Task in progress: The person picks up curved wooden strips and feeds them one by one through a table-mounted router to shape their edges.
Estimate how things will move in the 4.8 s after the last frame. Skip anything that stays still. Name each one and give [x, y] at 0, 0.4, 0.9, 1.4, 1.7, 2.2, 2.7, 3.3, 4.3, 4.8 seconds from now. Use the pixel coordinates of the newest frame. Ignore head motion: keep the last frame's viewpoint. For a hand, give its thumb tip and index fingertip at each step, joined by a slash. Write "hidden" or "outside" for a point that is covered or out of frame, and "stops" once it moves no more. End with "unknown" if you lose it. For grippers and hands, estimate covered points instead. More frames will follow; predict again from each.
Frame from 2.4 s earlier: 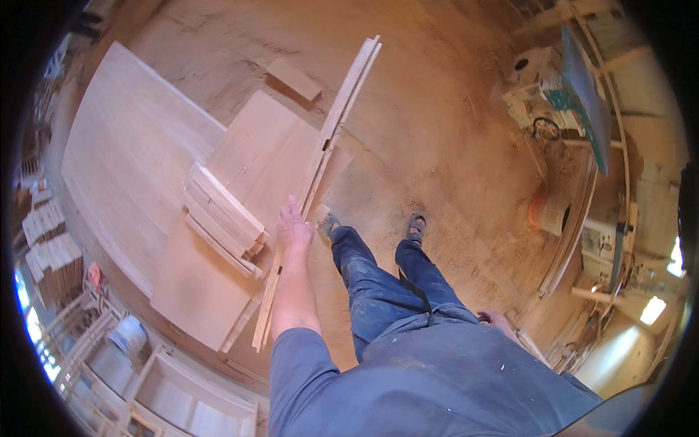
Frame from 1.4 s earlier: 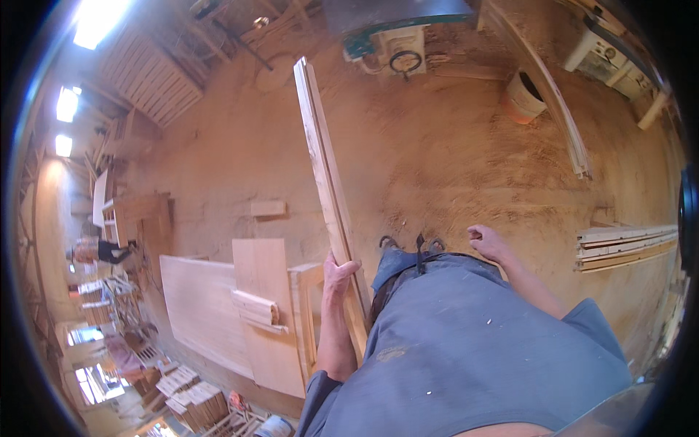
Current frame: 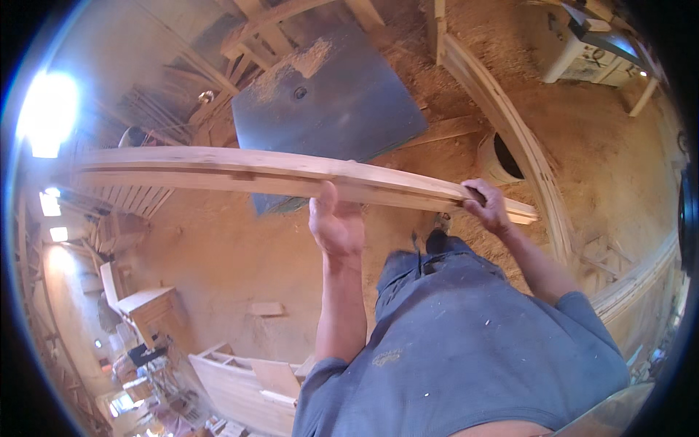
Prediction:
long grooved wooden strip: [344, 181] [399, 151] [392, 124] [406, 119] [413, 124] [408, 130] [399, 127] [382, 109] [360, 95] [360, 99]
left hand: [334, 182]/[336, 167] [378, 141]/[382, 148] [365, 120]/[368, 125] [289, 125]/[279, 128] [295, 114]/[282, 118] [292, 111]/[277, 113] [288, 111]/[274, 109] [264, 110]/[255, 115] [232, 129]/[225, 133] [255, 116]/[234, 126]
right hand: [461, 205]/[464, 188] [478, 194]/[477, 180] [497, 100]/[491, 102] [525, 111]/[525, 124] [537, 136]/[532, 143] [542, 160]/[537, 163] [541, 156]/[535, 157] [515, 122]/[511, 125] [454, 90]/[455, 94] [510, 93]/[510, 97]

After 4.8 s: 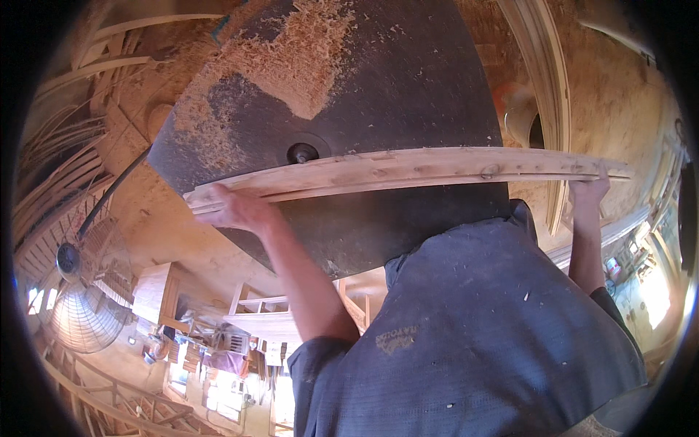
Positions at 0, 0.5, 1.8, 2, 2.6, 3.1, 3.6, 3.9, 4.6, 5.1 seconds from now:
long grooved wooden strip: [437, 166] [433, 169] [418, 171] [416, 171] [415, 169] [406, 170] [400, 164] [397, 166] [383, 165] [377, 166]
left hand: [219, 183]/[194, 208] [247, 173]/[213, 204] [229, 185]/[198, 211] [226, 186]/[195, 215] [223, 190]/[193, 214] [222, 207]/[197, 232] [214, 202]/[190, 231] [212, 203]/[196, 235] [255, 187]/[223, 221] [248, 194]/[224, 228]
right hand: [594, 160]/[591, 157] [588, 156]/[587, 153] [583, 154]/[580, 153] [583, 151]/[581, 150] [587, 140]/[585, 138] [591, 130]/[587, 125] [593, 125]/[593, 123] [590, 125]/[589, 123] [601, 120]/[597, 115] [622, 105]/[620, 100]

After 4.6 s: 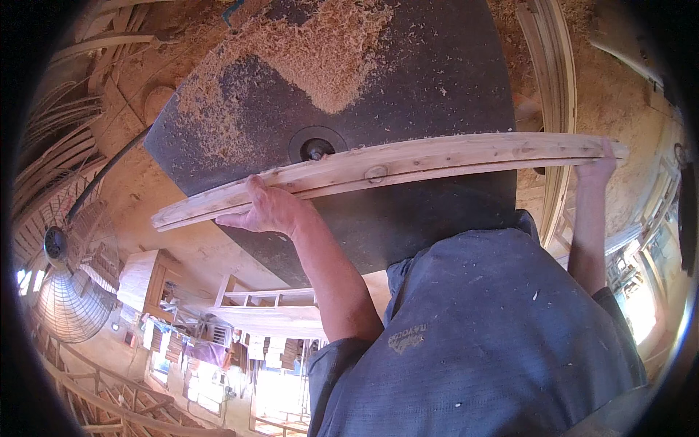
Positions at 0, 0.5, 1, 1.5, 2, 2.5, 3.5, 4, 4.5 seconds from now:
long grooved wooden strip: [384, 164] [377, 165] [367, 166] [356, 167] [346, 167] [333, 172] [322, 177] [317, 188] [310, 187]
left hand: [254, 177]/[218, 210] [246, 184]/[219, 217] [230, 193]/[208, 228] [213, 207]/[197, 238] [204, 218]/[196, 246] [202, 235]/[204, 245] [210, 242]/[212, 248] [213, 242]/[217, 239] [208, 242]/[208, 240]
right hand: [600, 137]/[596, 132] [622, 125]/[620, 119] [615, 113]/[616, 106] [603, 100]/[604, 92] [589, 86]/[589, 76] [567, 58]/[566, 47] [550, 39]/[549, 30] [539, 53]/[538, 39] [537, 46]/[539, 25]

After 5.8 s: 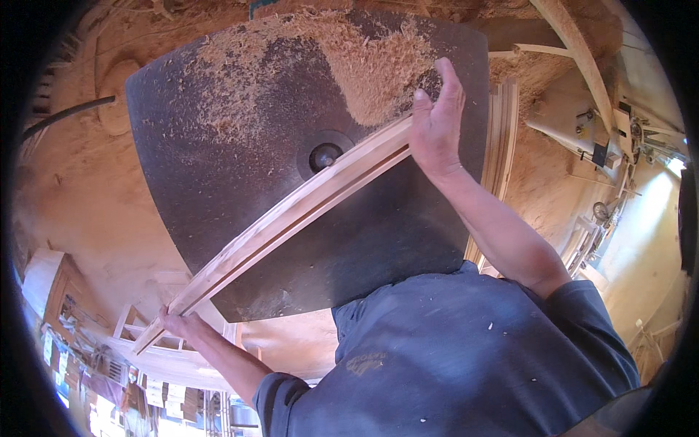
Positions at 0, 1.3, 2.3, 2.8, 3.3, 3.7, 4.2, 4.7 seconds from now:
long grooved wooden strip: [262, 235] [255, 294] [394, 231] [442, 239] [456, 242] [452, 242] [449, 232] [443, 220]
left hand: [160, 304]/[164, 295] [195, 364]/[192, 349] [238, 277]/[223, 270] [369, 217]/[336, 220] [439, 223]/[414, 222] [432, 217]/[408, 214] [413, 201]/[381, 199] [344, 172]/[302, 170]
right hand: [420, 94]/[444, 63] [351, 198]/[366, 159] [483, 239]/[484, 224] [508, 253]/[507, 241] [511, 267]/[511, 257] [504, 270]/[506, 261] [505, 260]/[506, 249] [503, 245]/[505, 230]

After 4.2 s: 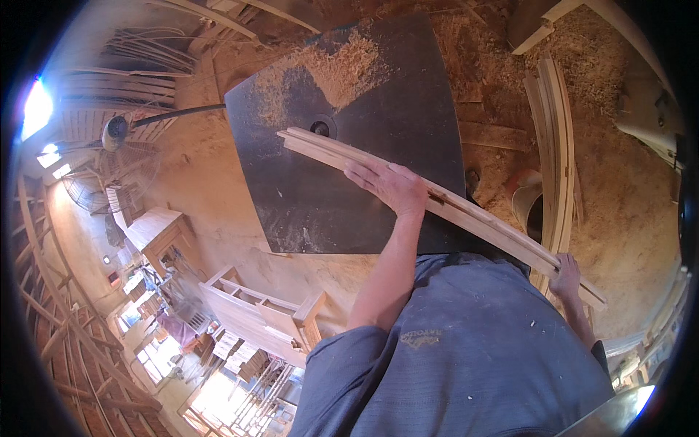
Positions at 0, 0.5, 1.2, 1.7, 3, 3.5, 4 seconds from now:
long grooved wooden strip: [459, 211] [435, 189] [386, 164] [328, 150] [348, 234] [336, 269] [385, 298]
left hand: [392, 165]/[359, 159] [339, 142]/[311, 141] [263, 131]/[249, 132] [225, 145]/[213, 149] [260, 274]/[268, 274] [282, 298]/[289, 289] [283, 281]/[284, 264]
right hand: [557, 274]/[558, 259] [541, 244]/[540, 223] [543, 193]/[557, 172] [473, 137]/[482, 104] unknown

